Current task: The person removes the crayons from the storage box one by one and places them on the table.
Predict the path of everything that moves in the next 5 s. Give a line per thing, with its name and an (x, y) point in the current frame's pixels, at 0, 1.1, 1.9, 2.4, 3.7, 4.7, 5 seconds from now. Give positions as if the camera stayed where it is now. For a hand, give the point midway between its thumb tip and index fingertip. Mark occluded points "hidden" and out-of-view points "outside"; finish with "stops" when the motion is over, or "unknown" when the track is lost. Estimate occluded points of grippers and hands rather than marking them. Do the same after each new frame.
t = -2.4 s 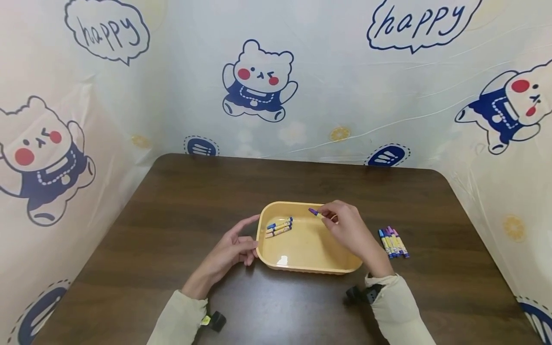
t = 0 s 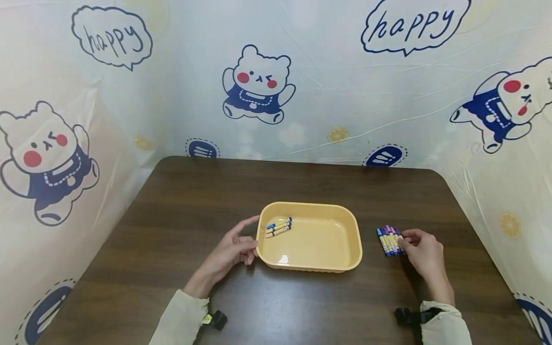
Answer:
right hand: (394, 239) (393, 237) (388, 227) (359, 220) (274, 224) (275, 242) (275, 241)

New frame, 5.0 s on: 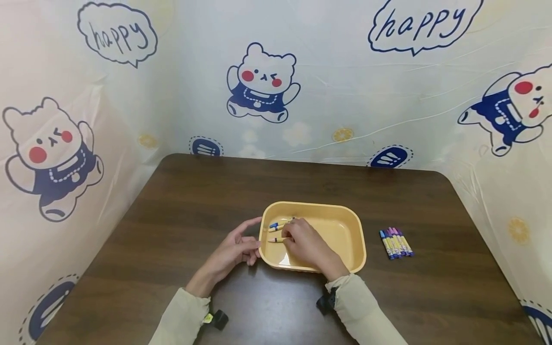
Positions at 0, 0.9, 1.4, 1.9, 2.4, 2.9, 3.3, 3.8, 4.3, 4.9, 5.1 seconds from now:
pale pink crayon: (281, 240) (283, 231) (291, 221) (297, 216) (306, 208) (315, 202) (322, 196) (331, 195) (357, 208) (400, 228) (406, 233)
right hand: (278, 241) (276, 232) (284, 223) (291, 218) (297, 211) (307, 204) (313, 200) (323, 197) (347, 210) (392, 231) (396, 233)

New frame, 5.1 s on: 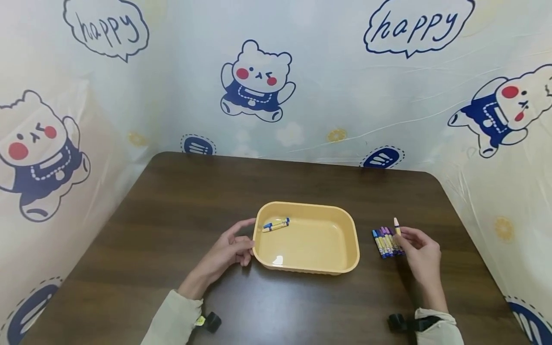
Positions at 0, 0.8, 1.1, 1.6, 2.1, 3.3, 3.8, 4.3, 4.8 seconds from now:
pale pink crayon: (398, 232) (405, 233) (403, 235) (400, 240) (399, 243) stops
right hand: (388, 232) (397, 233) (396, 235) (394, 237) (393, 244) (396, 235) (380, 226) (330, 214) (279, 223)

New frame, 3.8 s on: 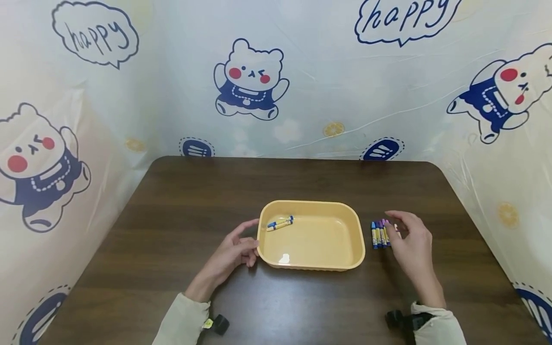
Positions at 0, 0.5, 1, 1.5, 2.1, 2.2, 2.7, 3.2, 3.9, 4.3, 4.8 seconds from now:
cream crayon: (280, 226) (280, 226) (280, 226) (278, 228) (280, 229) (280, 226) (278, 217) (283, 211) (305, 196) (326, 197) (373, 210)
left hand: (250, 232) (250, 233) (250, 233) (250, 233) (251, 234) (251, 234) (251, 233) (252, 234) (252, 234) (252, 236) (250, 246)
right hand: (380, 220) (329, 210) (278, 221) (275, 231) (275, 232) (274, 229) (270, 221) (276, 213) (297, 198) (320, 202) (367, 213)

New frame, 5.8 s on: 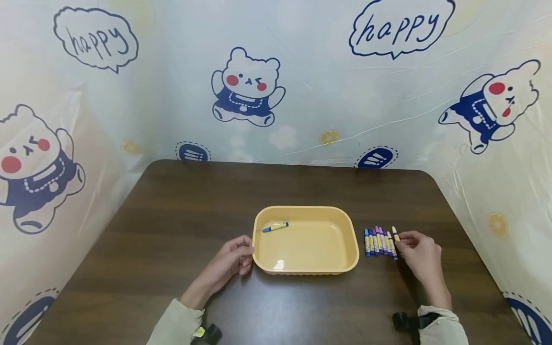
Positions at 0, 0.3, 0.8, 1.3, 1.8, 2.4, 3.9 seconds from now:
right hand: (391, 240) (390, 242) (389, 244) (389, 243) (369, 227) (272, 230) unknown

